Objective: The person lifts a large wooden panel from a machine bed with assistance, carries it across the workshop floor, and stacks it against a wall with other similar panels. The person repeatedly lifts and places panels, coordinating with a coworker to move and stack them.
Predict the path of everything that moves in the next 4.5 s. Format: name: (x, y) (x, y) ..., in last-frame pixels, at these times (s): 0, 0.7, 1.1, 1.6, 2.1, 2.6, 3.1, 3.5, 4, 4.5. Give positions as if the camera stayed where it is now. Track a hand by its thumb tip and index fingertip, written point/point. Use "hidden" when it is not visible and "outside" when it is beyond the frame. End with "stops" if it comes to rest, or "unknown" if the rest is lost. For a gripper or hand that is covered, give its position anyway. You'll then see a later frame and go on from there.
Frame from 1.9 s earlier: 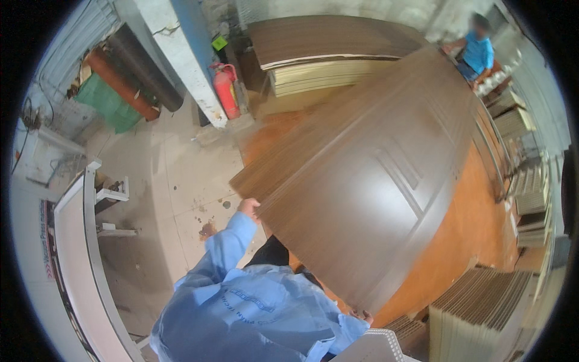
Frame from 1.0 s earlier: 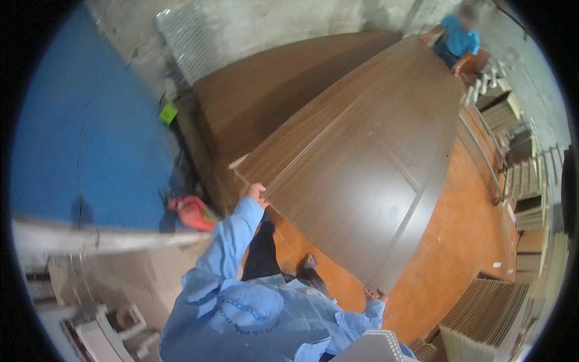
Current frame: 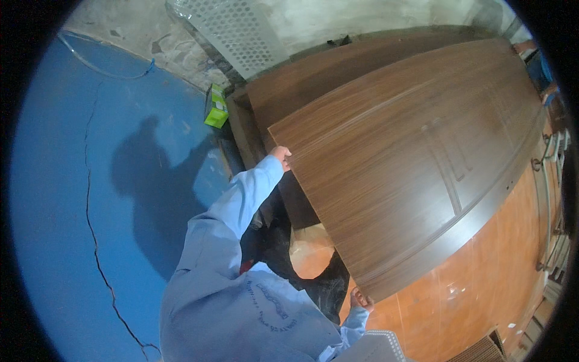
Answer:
brown wood-grain door panel: (425, 154) (378, 113) (374, 125) (382, 122) (388, 125) (491, 100) stops
left hand: (289, 154)/(288, 151) (262, 106)/(260, 104) (246, 107)/(247, 107) (253, 133)/(253, 142) (251, 133)/(248, 140) (342, 192)/(352, 176) (374, 200)/(379, 178) (374, 199)/(377, 176) (375, 199)/(379, 176) (386, 189)/(371, 173)
right hand: (370, 297)/(370, 291) (308, 241)/(313, 236) (287, 238)/(291, 235) (284, 245)/(282, 245) (307, 278)/(311, 281) (304, 283)/(304, 284) (314, 291)/(313, 291) (319, 293)/(317, 294) (334, 313)/(332, 313) (378, 306)/(374, 306)

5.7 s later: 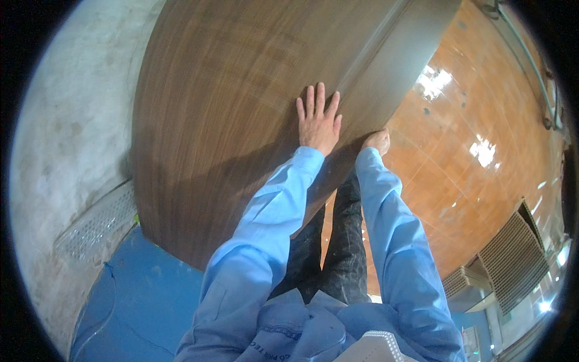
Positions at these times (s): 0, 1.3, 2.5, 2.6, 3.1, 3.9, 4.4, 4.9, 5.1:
left hand: (340, 116)/(336, 93) (262, 48)/(247, 34) (230, 85)/(211, 79) (227, 83)/(208, 77) (219, 72)/(205, 65) (225, 51)/(215, 41) (224, 50)/(213, 38) (252, 61)/(224, 49) (297, 94)/(264, 68)

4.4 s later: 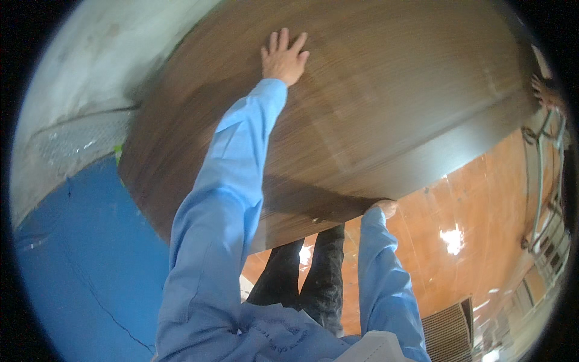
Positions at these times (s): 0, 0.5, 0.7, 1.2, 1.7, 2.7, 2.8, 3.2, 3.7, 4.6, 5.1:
left hand: (306, 51)/(303, 33) (324, 79)/(306, 51) (346, 135)/(333, 95) (378, 149)/(379, 120) (430, 115)/(427, 86) (485, 87)/(483, 65) (487, 87)/(485, 65) (500, 82)/(495, 59) (472, 22)/(457, 2) outside (494, 81)/(486, 57)
right hand: (394, 199)/(388, 200) (390, 200)/(382, 196) (390, 200)/(380, 196) (388, 198)/(381, 194) (382, 197)/(376, 196) (428, 235)/(425, 235) (435, 221)/(433, 221) (521, 122)/(515, 125) (522, 113)/(518, 125) (524, 111)/(522, 124) (515, 138)/(513, 138)

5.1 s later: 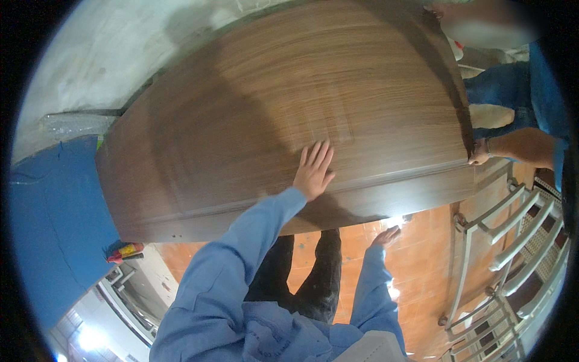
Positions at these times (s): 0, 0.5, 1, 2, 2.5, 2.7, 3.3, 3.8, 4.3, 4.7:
brown wood-grain door panel: (289, 122) (289, 122) (289, 122) (289, 122) (289, 122) (289, 122) (289, 122) (156, 192) (154, 186) (155, 206)
left hand: (334, 174)/(332, 150) (302, 244)/(292, 227) (268, 274)/(268, 269) (238, 340)/(244, 338) (163, 295)/(165, 294) (134, 273)/(135, 272) (111, 201)/(111, 200) (112, 186)/(119, 185) (113, 183)/(119, 184) (113, 213)/(120, 215)
right hand: (394, 227)/(398, 225) (358, 261)/(356, 262) (378, 267)/(373, 269) (199, 246)/(199, 248) (173, 262)/(176, 262) (177, 262)/(179, 264) (143, 241)/(150, 241) (136, 239)/(142, 241) (131, 233)/(131, 226) (141, 261)/(141, 255)

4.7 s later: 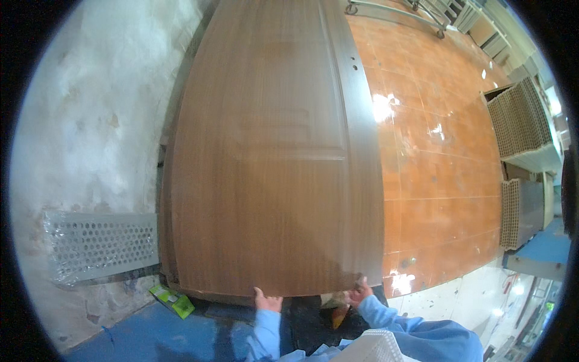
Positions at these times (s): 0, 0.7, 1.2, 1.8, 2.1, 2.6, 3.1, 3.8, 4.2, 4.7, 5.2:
brown wood-grain door panel: (276, 127) (348, 86) (403, 95) (437, 96) (438, 103) (420, 142) (407, 171) (409, 167) (408, 167) (407, 164) (403, 169)
left hand: (254, 287)/(267, 280) (344, 298)/(353, 289) (416, 284)/(419, 273) (476, 244)/(470, 239) (490, 237)/(486, 230) (474, 251)/(472, 245) (459, 258)/(458, 253) (452, 248)/(449, 246) (446, 247)/(442, 246) (435, 246)/(433, 246) (423, 242)/(426, 243)
right hand: (365, 278)/(354, 282) (425, 264)/(417, 266) (459, 247)/(456, 250) (492, 214)/(488, 217) (481, 212)/(477, 216) (461, 225)/(460, 230) (446, 233)/(445, 237) (452, 225)/(450, 228) (452, 225)/(449, 229) (450, 225)/(447, 228) (447, 227)/(443, 230)

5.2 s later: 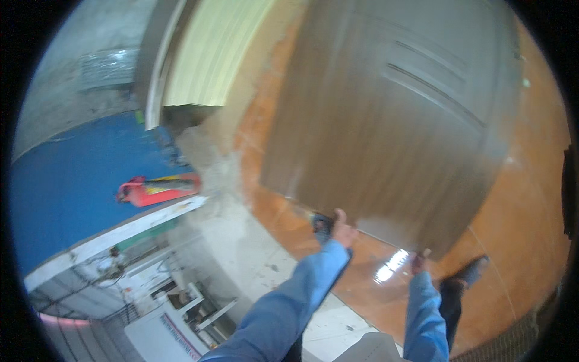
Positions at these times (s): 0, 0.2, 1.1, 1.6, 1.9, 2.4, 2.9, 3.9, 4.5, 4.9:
brown wood-grain door panel: (407, 77) (402, 80) (408, 115) (445, 14) stops
brown wood-grain door panel: (152, 50) (152, 50) (152, 50) (152, 50) (152, 50) (152, 50) (152, 50) (166, 9) outside outside
left hand: (341, 211)/(349, 219) (340, 205)/(348, 213) (350, 198)/(355, 205) (297, 279)/(296, 274) (261, 293)/(272, 291) (157, 200)/(167, 200) (134, 139)/(139, 140) (143, 94)/(152, 97) (135, 103)/(145, 105) (106, 107)/(115, 105)
right hand: (422, 248)/(415, 246) (429, 248)/(422, 245) (420, 249)/(416, 254) (501, 286)/(489, 298) (432, 308)/(431, 308) (248, 93)/(255, 98) (178, 63)/(186, 66) (162, 124)/(169, 129) (159, 137)/(166, 135) (159, 139)/(174, 133)

